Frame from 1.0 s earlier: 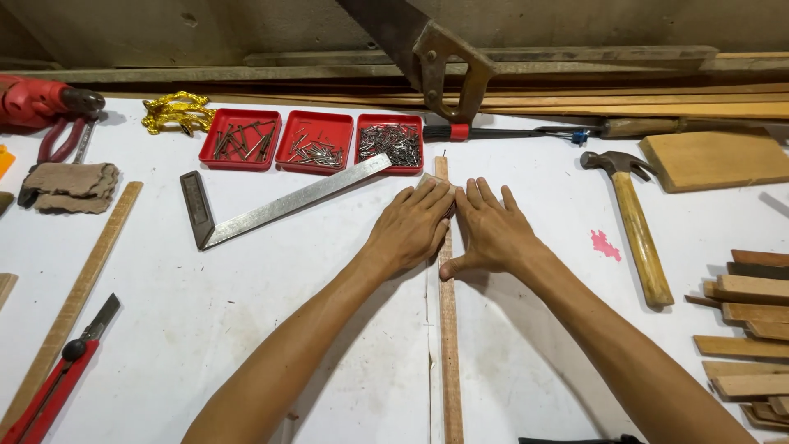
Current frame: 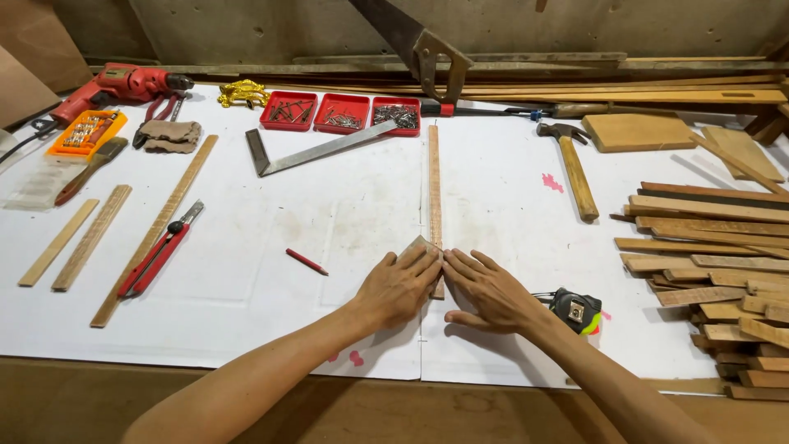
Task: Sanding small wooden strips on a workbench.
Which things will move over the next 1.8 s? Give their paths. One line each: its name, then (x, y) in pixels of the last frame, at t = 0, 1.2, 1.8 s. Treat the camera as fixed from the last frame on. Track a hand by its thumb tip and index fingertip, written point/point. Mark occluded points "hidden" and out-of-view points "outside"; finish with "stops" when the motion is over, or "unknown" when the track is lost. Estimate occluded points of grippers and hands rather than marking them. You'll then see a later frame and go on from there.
small piece of sandpaper: (423, 253) (424, 234) (425, 230)
left hand: (433, 286)/(437, 259) (431, 266)/(440, 243) (428, 256)/(435, 236)
right hand: (444, 318)/(449, 260) (439, 317)/(445, 226) (443, 316)/(453, 222)

